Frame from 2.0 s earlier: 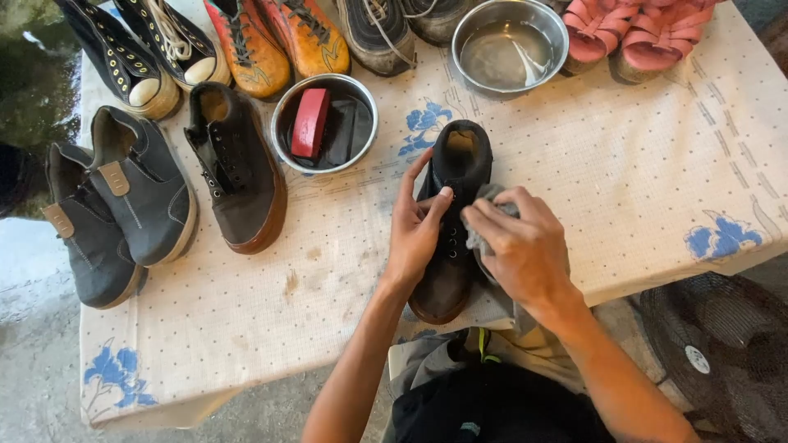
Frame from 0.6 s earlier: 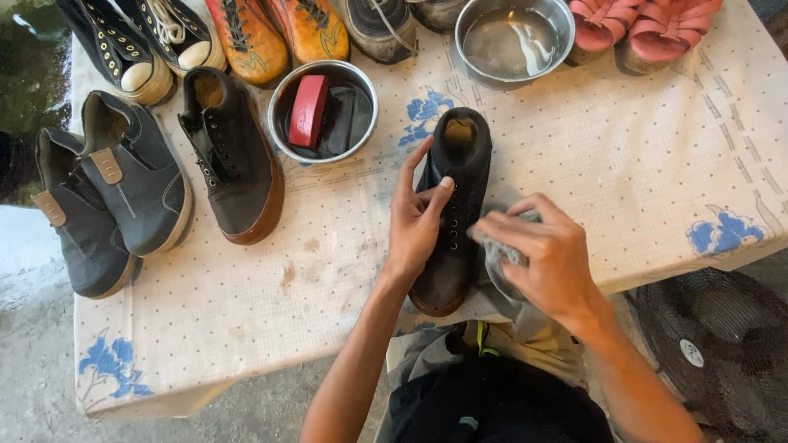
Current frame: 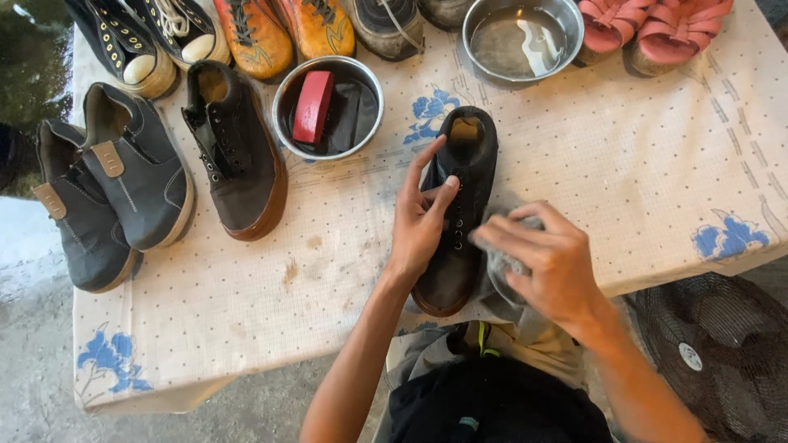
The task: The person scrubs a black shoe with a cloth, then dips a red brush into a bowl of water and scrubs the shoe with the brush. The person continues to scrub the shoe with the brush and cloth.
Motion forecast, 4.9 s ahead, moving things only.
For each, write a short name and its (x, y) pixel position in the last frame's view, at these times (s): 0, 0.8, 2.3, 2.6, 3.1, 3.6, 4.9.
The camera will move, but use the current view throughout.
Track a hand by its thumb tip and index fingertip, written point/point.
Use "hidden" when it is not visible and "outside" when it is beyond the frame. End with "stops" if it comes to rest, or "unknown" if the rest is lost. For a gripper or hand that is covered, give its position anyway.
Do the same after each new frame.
grey cloth: (508, 266) (524, 228) (529, 178) (530, 155) (527, 160) (540, 201) (509, 213)
left hand: (450, 180)/(437, 137) (451, 185)/(439, 146) (471, 195)/(443, 135) (469, 194)/(435, 135) (467, 192)/(432, 134) (469, 195)/(437, 136) (459, 191)/(437, 146)
right hand: (487, 247)/(481, 233) (514, 174)/(500, 158) (507, 133)/(493, 122) (508, 115)/(501, 95) (498, 120)/(498, 127) (526, 184)/(496, 167) (505, 206)/(495, 177)

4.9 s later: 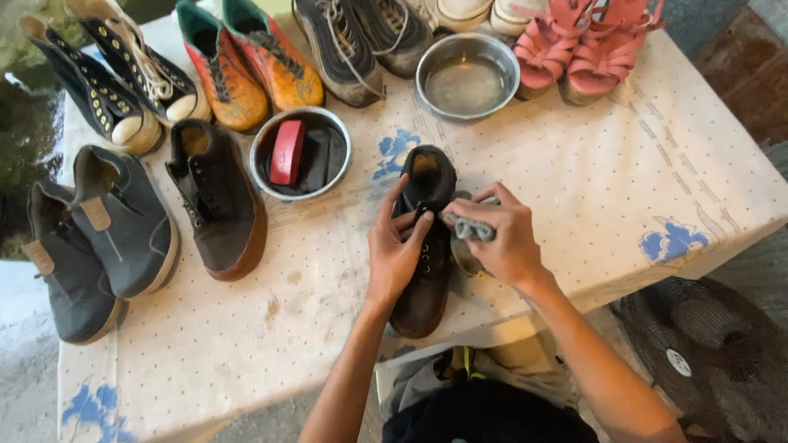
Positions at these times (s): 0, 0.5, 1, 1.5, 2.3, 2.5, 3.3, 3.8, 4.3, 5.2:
grey cloth: (469, 234) (481, 225) (472, 231) (480, 232) (465, 227) (457, 224) (469, 270) (445, 250) (456, 225) (456, 219)
left hand: (422, 217)/(399, 179) (423, 213)/(411, 177) (370, 199)/(386, 210) (435, 214)/(415, 190) (420, 213)/(419, 196) (418, 212)/(418, 197) (412, 211)/(410, 195) (411, 212)/(413, 198) (410, 210)/(417, 198) (413, 206)/(424, 204)
right hand: (466, 228)/(452, 202) (464, 196)/(467, 181) (456, 201)/(455, 191) (467, 198)/(469, 189) (448, 196)/(450, 187) (445, 212)/(440, 198) (455, 268)/(442, 252) (434, 262)/(426, 251) (446, 224)/(438, 208) (436, 220)/(435, 209)

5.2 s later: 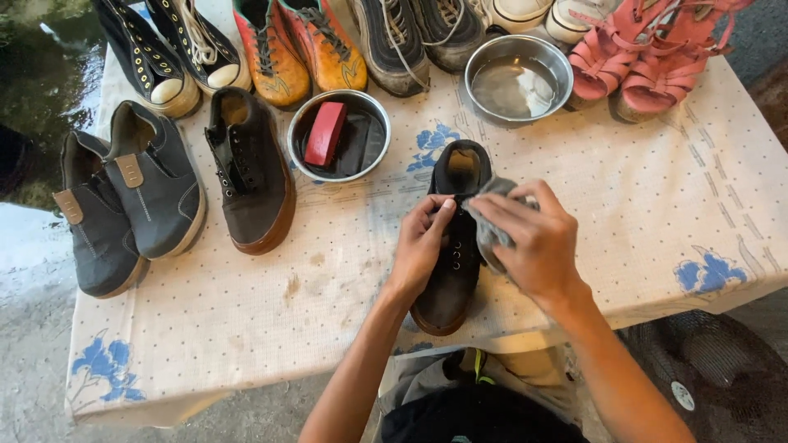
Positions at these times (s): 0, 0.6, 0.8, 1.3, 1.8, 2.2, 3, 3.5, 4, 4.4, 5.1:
black canvas shoe with brown sole: (452, 237) (450, 237) (451, 238) (452, 237) (451, 239) (451, 233) (451, 233) (441, 228) (430, 228) stops
grey cloth: (494, 221) (479, 221) (479, 219) (478, 232) (511, 247) (551, 255) stops
left hand: (449, 203)/(460, 203) (451, 203)/(460, 208) (448, 205)/(458, 209) (449, 203)/(461, 209) (444, 206)/(458, 208) (442, 199)/(448, 206) (424, 194)/(440, 177) (401, 280)/(401, 179) (400, 279)/(398, 179) (400, 283)/(401, 195) (423, 295)/(413, 220)
right hand: (473, 221)/(475, 209) (469, 218)/(465, 206) (467, 209)/(465, 200) (474, 222)/(467, 210) (496, 222)/(496, 199) (535, 218)/(545, 199) (494, 209)/(504, 196) (476, 228)/(496, 209) (452, 209)/(461, 201) (473, 207)/(469, 219) (330, 138)/(307, 139)

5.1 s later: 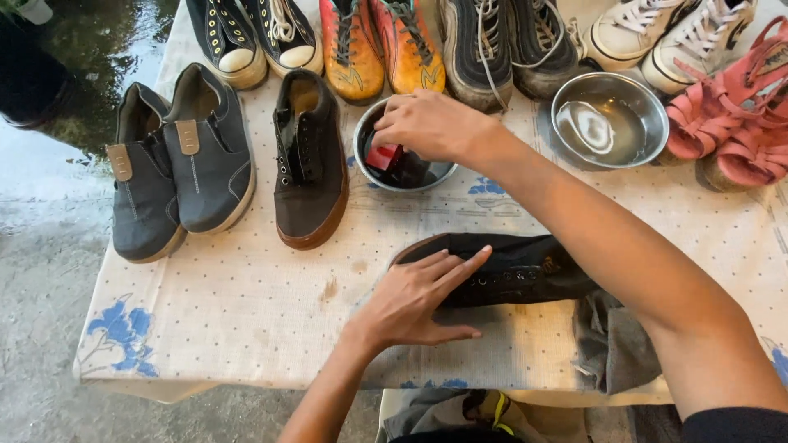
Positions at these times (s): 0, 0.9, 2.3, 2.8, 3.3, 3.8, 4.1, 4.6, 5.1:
red scrub brush: (387, 148) (386, 144) (411, 99) (397, 103) (412, 71) (407, 115) (403, 119) (400, 104) (398, 89)
left hand: (482, 335)/(487, 253) (486, 335)/(485, 246) (481, 336)/(483, 242) (476, 342)/(485, 249) (478, 334)/(488, 250) (484, 332)/(487, 244) (483, 332)/(486, 245) (483, 323)/(486, 243) (484, 318)/(486, 241)
right hand: (404, 144)/(381, 140) (396, 122)/(388, 130) (417, 130)/(403, 83) (422, 105)/(402, 62) (419, 89)/(394, 51) (421, 122)/(388, 102) (418, 100)/(386, 82) unknown

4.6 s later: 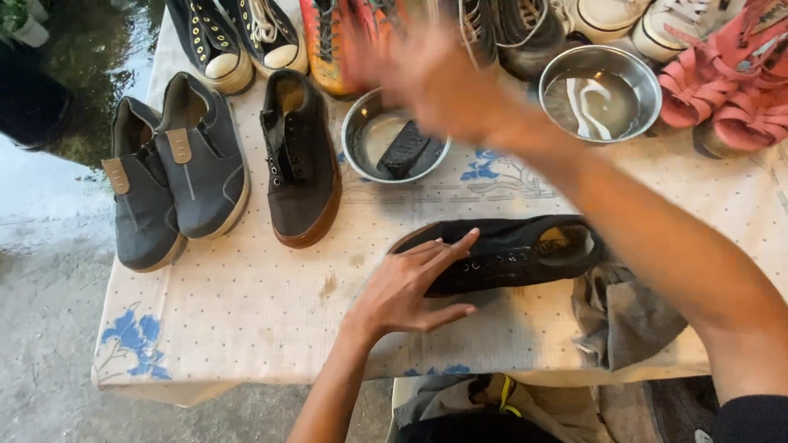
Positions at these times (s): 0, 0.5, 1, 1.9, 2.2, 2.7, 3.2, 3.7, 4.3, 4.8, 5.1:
red scrub brush: (382, 96) (380, 82) (390, 113) (406, 85) (398, 75) (381, 80) (389, 84) (422, 63) (603, 65) (591, 85) (592, 80)
left hand: (479, 309)/(476, 230) (479, 304)/(476, 228) (464, 278)/(477, 231) (462, 275)/(473, 239) (465, 276)/(474, 238) stops

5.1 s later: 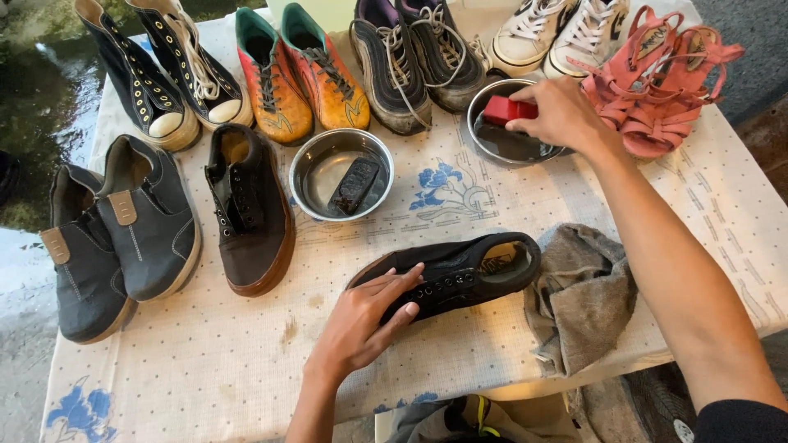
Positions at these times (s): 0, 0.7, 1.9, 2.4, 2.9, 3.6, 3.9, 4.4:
black canvas shoe with brown sole: (446, 277) (449, 278) (442, 242) (441, 249) (442, 241) stops
red scrub brush: (508, 111) (529, 77) (536, 90) stops
left hand: (415, 306)/(424, 264) (423, 300)/(427, 263) (439, 249)/(454, 231) (433, 252)/(446, 233) (430, 238)/(433, 212) (433, 239)/(435, 212) (434, 239)/(436, 211) (444, 252)/(439, 206)
right hand: (508, 131)/(513, 103) (521, 93)/(538, 54) (536, 108)/(544, 76) stops

